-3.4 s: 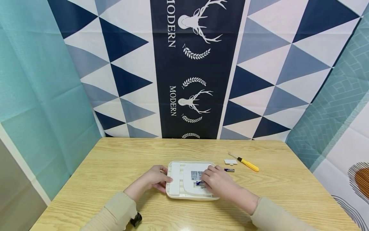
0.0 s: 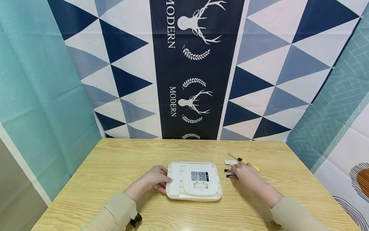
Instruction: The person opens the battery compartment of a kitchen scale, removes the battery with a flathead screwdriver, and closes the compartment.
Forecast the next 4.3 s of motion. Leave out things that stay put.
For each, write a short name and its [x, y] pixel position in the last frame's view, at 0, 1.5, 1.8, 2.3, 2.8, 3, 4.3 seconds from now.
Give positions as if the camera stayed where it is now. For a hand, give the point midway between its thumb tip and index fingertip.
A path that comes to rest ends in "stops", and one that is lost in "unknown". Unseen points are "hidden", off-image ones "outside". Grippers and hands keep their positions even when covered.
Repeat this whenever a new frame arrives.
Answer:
right hand: [242, 176] [238, 165] [237, 165] [238, 165] [238, 165] [239, 165] [238, 158]

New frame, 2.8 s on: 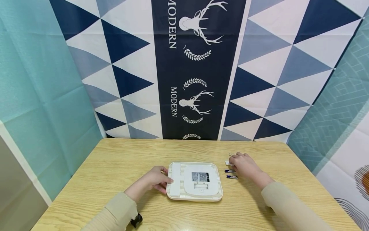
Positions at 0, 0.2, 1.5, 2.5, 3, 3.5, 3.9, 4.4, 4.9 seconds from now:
white plastic battery cover: [228, 163] [228, 162] hidden hidden hidden hidden hidden hidden [201, 184]
right hand: [239, 166] [239, 165] [239, 159] [233, 158] [228, 160] [222, 164] [217, 169] [211, 177] [210, 181]

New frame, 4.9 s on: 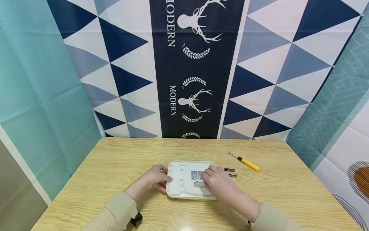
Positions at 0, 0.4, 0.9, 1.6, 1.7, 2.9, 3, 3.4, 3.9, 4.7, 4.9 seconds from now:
right hand: [210, 180] [209, 181] [207, 182] [208, 182] [208, 183] [207, 190] [207, 190] [214, 183] [222, 177] stops

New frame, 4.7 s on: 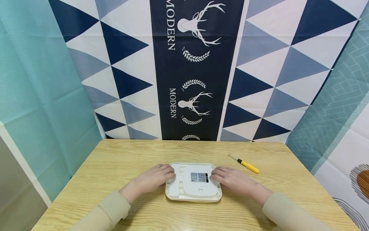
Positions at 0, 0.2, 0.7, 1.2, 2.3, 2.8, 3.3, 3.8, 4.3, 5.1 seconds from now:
yellow and white kitchen scale: [194, 182] [194, 183] [194, 183] [194, 183] [195, 175] [196, 170] [197, 167] [196, 163] stops
white plastic battery cover: [200, 187] [200, 187] [201, 188] [201, 187] [202, 175] [203, 169] hidden hidden hidden hidden
left hand: [176, 179] [176, 179] [178, 179] [177, 179] [176, 174] [174, 167] [175, 164] [174, 161] [173, 158] [172, 156]
right hand: [221, 180] [221, 180] [222, 180] [221, 181] [226, 175] [227, 171] [230, 167] [229, 165] [230, 162] [229, 159]

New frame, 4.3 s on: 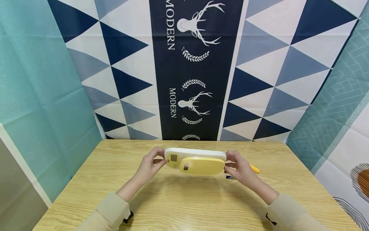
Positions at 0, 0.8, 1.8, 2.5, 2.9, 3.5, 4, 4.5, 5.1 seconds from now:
yellow and white kitchen scale: [195, 162] [194, 162] [194, 170] [194, 179] [194, 181] stops
left hand: [172, 158] [172, 156] [174, 163] [174, 174] [175, 176] [176, 179] [175, 175] [176, 170] [177, 170]
right hand: [230, 162] [229, 159] [226, 164] [224, 174] [224, 176] [223, 177] [224, 179] [228, 190] [226, 194]

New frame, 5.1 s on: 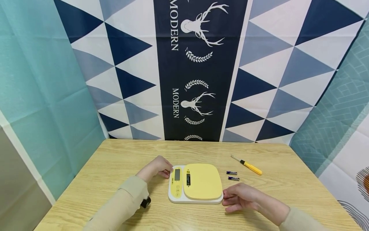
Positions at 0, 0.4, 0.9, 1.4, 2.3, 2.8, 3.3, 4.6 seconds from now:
yellow and white kitchen scale: [196, 184] [196, 183] [196, 180] [196, 176] [197, 173] [196, 173] [195, 175] [197, 179]
left hand: [179, 170] [179, 170] [177, 169] [176, 168] [176, 168] [175, 172] [175, 180] [182, 198]
right hand: [228, 195] [228, 191] [230, 186] [230, 179] [230, 170] [229, 164] [227, 161] [218, 158]

